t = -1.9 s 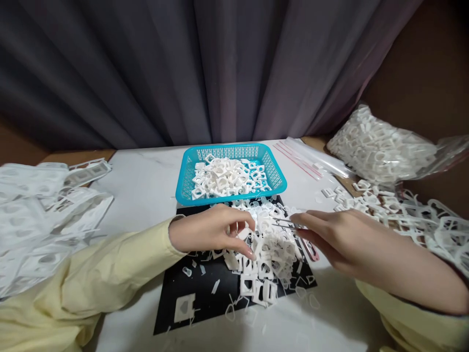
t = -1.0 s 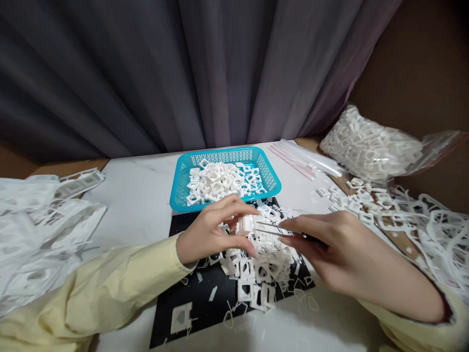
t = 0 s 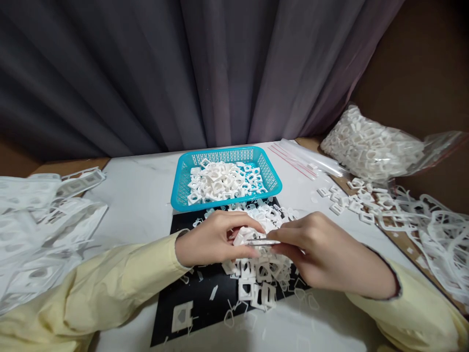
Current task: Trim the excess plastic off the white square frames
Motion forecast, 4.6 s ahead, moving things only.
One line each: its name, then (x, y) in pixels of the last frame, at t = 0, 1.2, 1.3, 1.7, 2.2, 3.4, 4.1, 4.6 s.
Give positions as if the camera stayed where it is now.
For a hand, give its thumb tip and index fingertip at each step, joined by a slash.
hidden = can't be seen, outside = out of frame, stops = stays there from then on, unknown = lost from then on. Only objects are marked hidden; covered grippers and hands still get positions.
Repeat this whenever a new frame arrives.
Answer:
metal tweezers with black grip: (271, 242) (290, 240) (282, 243) (274, 244) (272, 242) (263, 233) (274, 234) (273, 235)
white square plastic frame: (248, 238) (247, 230) (247, 232) (247, 232) (248, 232) (249, 222) (251, 224) (251, 226)
left hand: (261, 258)/(265, 235) (260, 257)/(262, 228) (260, 260)/(263, 230) (258, 259)/(264, 230) (257, 256)/(265, 231) (260, 242)/(259, 216) (254, 220)/(263, 227) (257, 222)/(260, 228)
right hand: (281, 246)/(276, 256) (294, 245)/(295, 259) (282, 251)/(286, 265) (273, 251)/(269, 258) (274, 251)/(274, 263) (270, 243)/(276, 257) (274, 241)/(282, 255) (272, 240)/(281, 257)

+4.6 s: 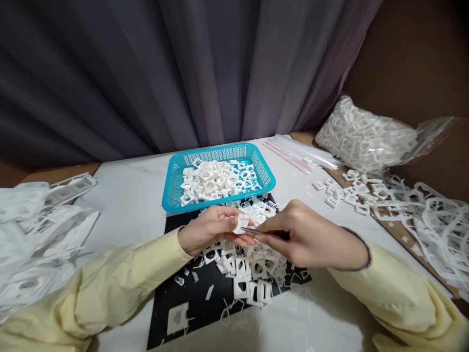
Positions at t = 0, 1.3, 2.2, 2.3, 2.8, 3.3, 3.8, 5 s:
metal tweezers with black grip: (264, 233) (261, 216) (258, 251) (261, 226) (277, 222) (269, 215) (262, 216) (258, 212)
white square plastic frame: (241, 225) (244, 219) (215, 179) (211, 176) (242, 222) (241, 220) (241, 217) (241, 211)
left hand: (247, 220)/(252, 226) (242, 227)/(248, 209) (220, 193)/(216, 172) (221, 188)/(220, 172) (245, 225)/(258, 214) (244, 220)/(253, 210) (246, 221)/(253, 202) (245, 215)/(249, 202)
right hand: (263, 238)/(272, 254) (283, 237)/(276, 243) (277, 256)/(283, 266) (277, 240)/(284, 254) (285, 231)/(281, 231) (283, 225)/(271, 224) (280, 227)/(281, 235) (279, 225)/(278, 236)

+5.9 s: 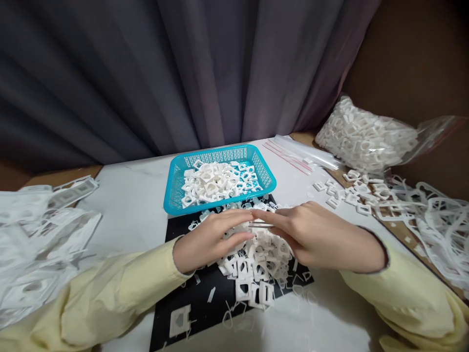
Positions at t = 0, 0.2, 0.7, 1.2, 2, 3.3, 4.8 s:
metal tweezers with black grip: (265, 225) (264, 226) hidden hidden (280, 228) (274, 233) (254, 229)
white square plastic frame: (180, 320) (180, 320) (180, 320) (199, 291) (246, 219) (249, 222) (248, 223)
left hand: (251, 237)/(260, 219) (247, 228)/(252, 231) (174, 320)/(193, 280) (194, 312)/(199, 286) (247, 231)/(251, 211) (248, 232)/(253, 214) (246, 229)/(252, 217)
right hand: (289, 232)/(252, 212) (279, 232)/(255, 219) unknown

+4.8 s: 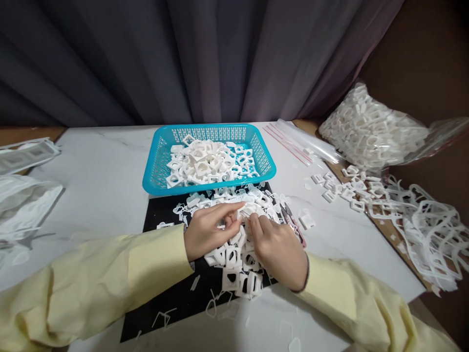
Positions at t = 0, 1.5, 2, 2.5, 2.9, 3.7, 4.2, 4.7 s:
metal tweezers with black grip: (248, 219) (275, 201) (281, 200) (261, 231) (257, 238) (292, 199) (268, 229) (265, 233)
white square plastic frame: (243, 212) hidden hidden (234, 223) (234, 234) (239, 219) (243, 222) (247, 226)
right hand: (263, 229)/(255, 230) (272, 206)/(267, 196) (275, 202)/(272, 194) (259, 240)/(251, 230) (258, 241)/(258, 243) (286, 202)/(289, 205) (267, 233)/(267, 235) (268, 236)/(270, 241)

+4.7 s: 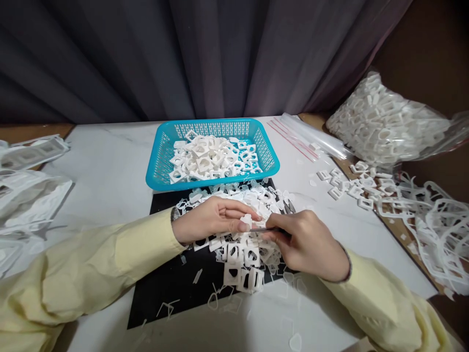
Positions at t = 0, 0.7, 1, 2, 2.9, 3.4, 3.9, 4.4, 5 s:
metal tweezers with black grip: (267, 230) (267, 214) (264, 216) (262, 212) (270, 211) (261, 209) (305, 188) (263, 211) (261, 215)
white square plastic frame: (248, 222) (249, 206) (247, 208) (248, 208) (247, 209) (247, 210) (246, 213) (245, 210) (243, 214)
left hand: (252, 230)/(259, 218) (247, 199)/(260, 205) (245, 204)/(260, 207) (248, 208)/(255, 198) (242, 199)/(256, 199) (243, 201)/(256, 202) (246, 208)/(256, 207) (242, 203)/(242, 207) (245, 210)/(242, 214)
right hand: (269, 232)/(271, 238) (275, 221)/(276, 227) (272, 223)/(271, 226) (276, 224)/(271, 224) (280, 218)/(274, 214) (274, 217)/(266, 209) (293, 198)/(293, 196) (276, 221)/(267, 214) (275, 223)/(267, 219)

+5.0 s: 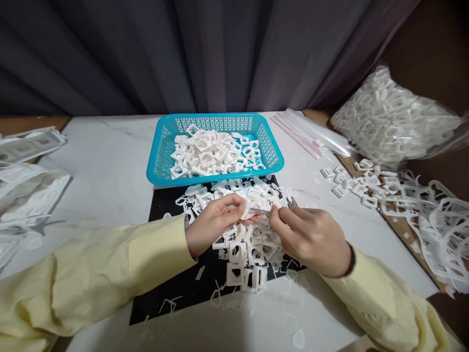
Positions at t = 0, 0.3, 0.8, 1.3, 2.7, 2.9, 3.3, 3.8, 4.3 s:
metal tweezers with black grip: (265, 212) (262, 221) (259, 212) (255, 210) hidden hidden hidden (253, 229) (311, 205)
white square plastic frame: (247, 210) (248, 213) (245, 212) (242, 211) (246, 204) (244, 227) (241, 220) (244, 222) (242, 212)
left hand: (249, 206)/(246, 211) (253, 212)/(247, 219) (250, 202)/(246, 214) (245, 198)/(249, 212) (252, 212)/(247, 225) (249, 217)/(249, 231) (248, 207)/(246, 221) (253, 210)/(249, 227) (245, 198)/(251, 214)
right hand: (280, 221)/(271, 216) (277, 228)/(273, 228) (278, 223)/(271, 222) (269, 223)/(260, 214) (251, 219)/(271, 220) unknown

